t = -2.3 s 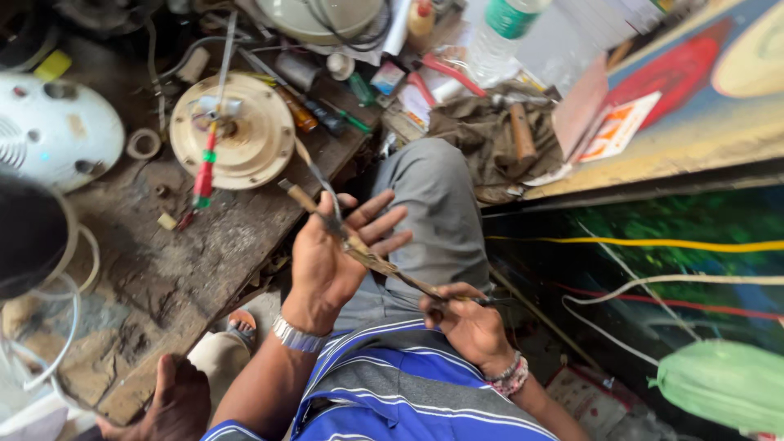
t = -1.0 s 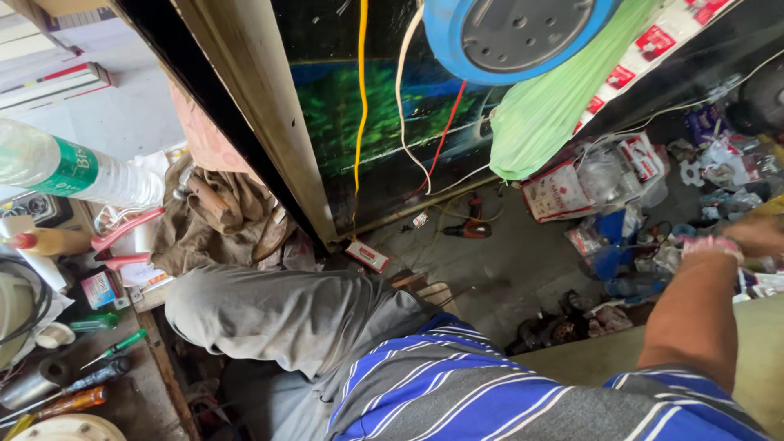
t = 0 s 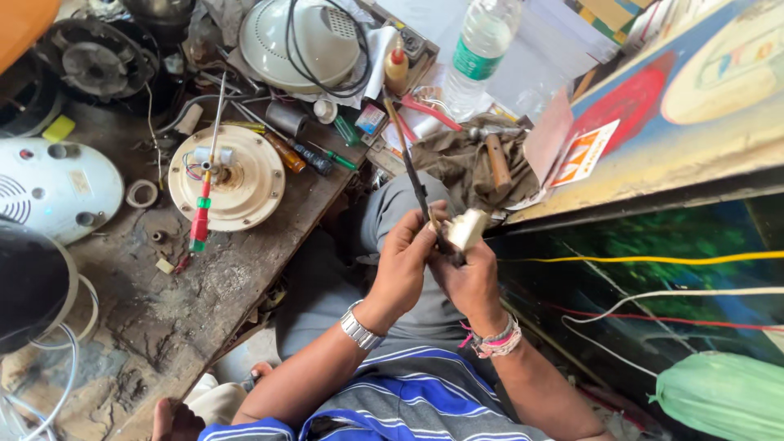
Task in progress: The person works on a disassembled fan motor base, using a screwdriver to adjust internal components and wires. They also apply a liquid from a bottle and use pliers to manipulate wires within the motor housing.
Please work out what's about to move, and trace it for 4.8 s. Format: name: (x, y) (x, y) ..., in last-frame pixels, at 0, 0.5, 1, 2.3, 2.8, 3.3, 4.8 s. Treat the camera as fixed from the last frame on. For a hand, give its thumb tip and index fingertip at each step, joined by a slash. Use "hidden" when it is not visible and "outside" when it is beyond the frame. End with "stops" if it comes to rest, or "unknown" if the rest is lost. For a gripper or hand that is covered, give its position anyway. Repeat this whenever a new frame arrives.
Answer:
test lead cable with two probes and white plug: (431, 223) (421, 222) (378, 222) (386, 243) (324, 223) (369, 225) (298, 158)
long screwdriver with red and green handle: (203, 203) (203, 203) (203, 203) (203, 203) (203, 203) (203, 203) (194, 168)
round cream fan motor: (227, 178) (227, 178) (227, 178) (227, 178) (227, 178) (227, 178) (210, 153)
left hand: (431, 224)/(441, 211) (428, 232)/(441, 216) (376, 225)/(391, 220) (320, 211)/(339, 217) (313, 211)/(332, 210) (366, 229)/(378, 227) (187, 161)/(210, 175)
right hand: (431, 252)/(437, 234) (444, 187)/(428, 180) (528, 272)/(534, 232) outside outside (523, 281)/(530, 266) (290, 162)/(289, 149)

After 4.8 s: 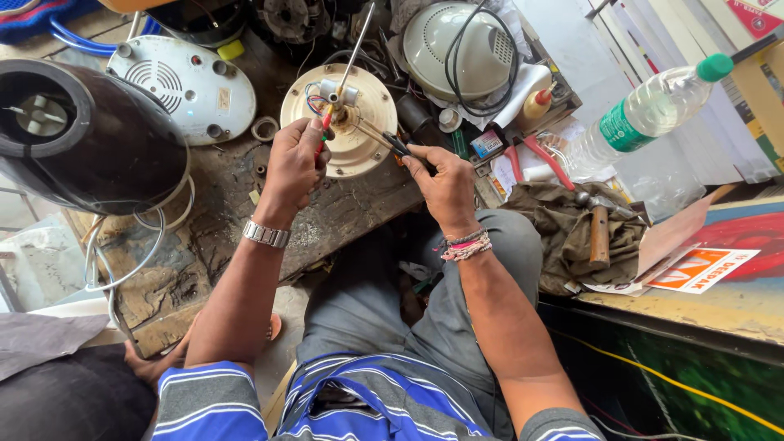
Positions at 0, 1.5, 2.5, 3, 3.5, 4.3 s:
test lead cable with two probes and white plug: (414, 157) (404, 161) (428, 144) (425, 151) (416, 152) (575, 251)
long screwdriver with red and green handle: (323, 129) (337, 140) (329, 158) (330, 172) (331, 176) (331, 183)
round cream fan motor: (339, 120) (344, 128) (351, 142) (363, 170) (347, 169) (343, 168)
left hand: (318, 119)/(331, 139) (329, 134)/(340, 154) (324, 145)/(337, 162) (325, 159)/(337, 173) (327, 165)/(339, 178) (528, 282)/(536, 256)
right hand: (406, 157)/(410, 145) (396, 161)/(398, 152) (423, 137)/(411, 144) (419, 143)/(410, 151) (408, 142)/(398, 150) (580, 249)/(560, 239)

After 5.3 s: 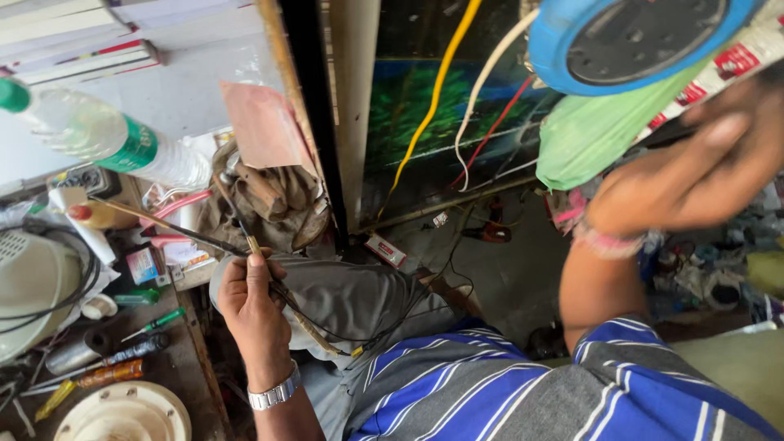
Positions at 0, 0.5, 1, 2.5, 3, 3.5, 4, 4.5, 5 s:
test lead cable with two probes and white plug: (258, 263) (243, 266) (246, 200) (220, 222) (220, 222) (220, 222) (220, 222) (275, 195) (214, 204)
round cream fan motor: (125, 423) (125, 423) (125, 423) (114, 440) (122, 438) stops
left hand: (248, 258)/(265, 255) (249, 261)/(255, 270) (244, 178)/(238, 184) outside outside outside outside outside outside

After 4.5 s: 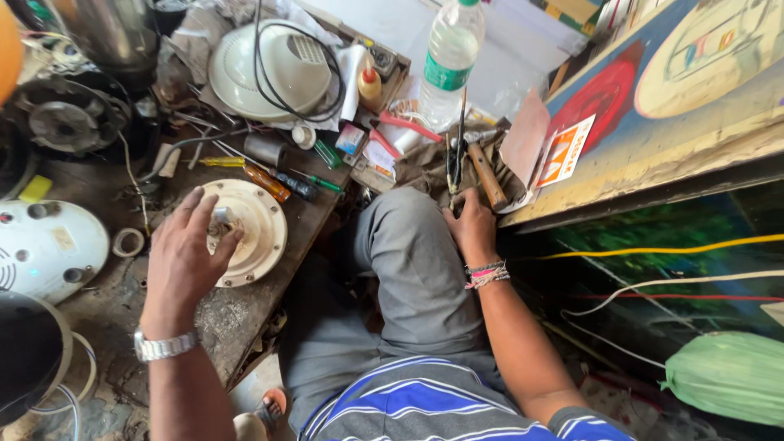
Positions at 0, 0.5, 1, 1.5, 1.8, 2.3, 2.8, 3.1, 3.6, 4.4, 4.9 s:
test lead cable with two probes and white plug: (454, 184) (445, 159) stops
round cream fan motor: (235, 232) (232, 228) (231, 227) (231, 227) (231, 228) (232, 226) (231, 226) (232, 225) (219, 203) stops
small yellow screwdriver: (223, 162) (223, 162) (223, 162) (220, 151) (284, 195) (282, 219) (280, 224) (281, 228) (259, 204) (263, 194) (263, 196)
left hand: (237, 231)/(211, 195) (222, 223)/(198, 217) (224, 219)/(195, 219) (235, 254)/(202, 240) (234, 250)/(219, 242) (229, 248)/(217, 240) (228, 246)/(215, 240) (229, 245)/(217, 240) (210, 205)/(200, 205) stops
right hand: (444, 206)/(461, 198) (383, 179)/(386, 168) (247, 152)/(244, 146) (234, 139)/(224, 129) (293, 181)/(296, 179) (288, 214)/(292, 212) (287, 217)/(290, 215) (290, 219)/(290, 220) (263, 200)/(258, 198) (260, 185)/(262, 176) (269, 185)/(267, 184)

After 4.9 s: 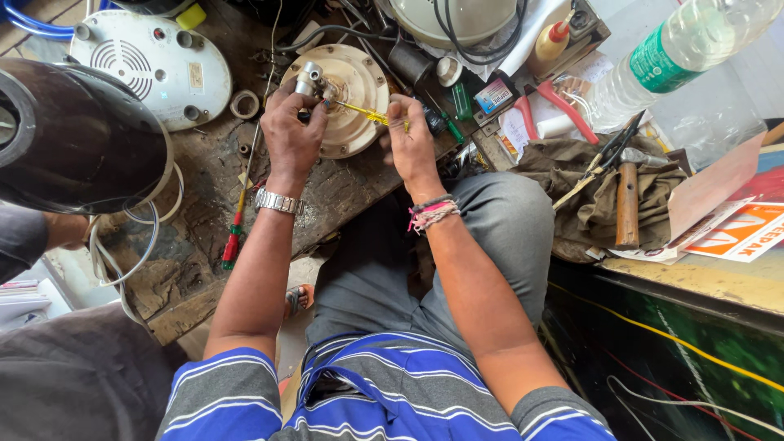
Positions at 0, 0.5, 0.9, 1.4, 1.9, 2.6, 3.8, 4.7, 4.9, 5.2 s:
left hand: (322, 103)/(316, 103) (322, 107)/(317, 103) (321, 105)/(316, 106) (321, 104)/(316, 106) (319, 104)/(315, 104) (322, 105)/(317, 105) (320, 106)/(317, 106) (331, 117)/(324, 110) (321, 122)/(317, 118) (301, 112)/(296, 108)

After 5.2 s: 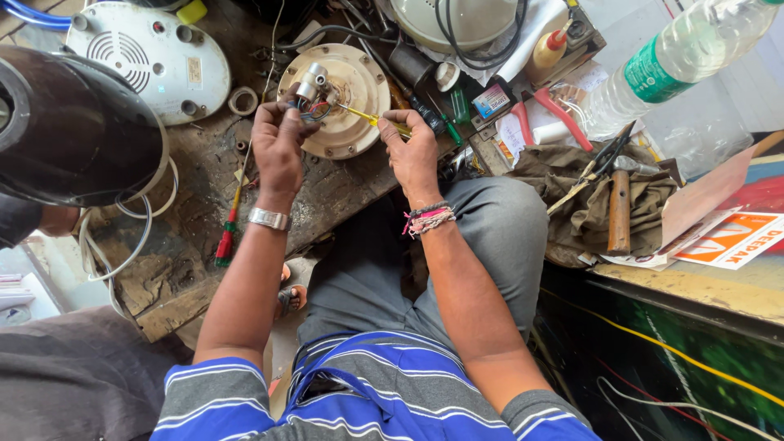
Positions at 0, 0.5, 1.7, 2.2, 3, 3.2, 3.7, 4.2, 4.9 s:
left hand: (298, 111)/(294, 106) (334, 116)/(321, 114) (326, 116)/(321, 106) stops

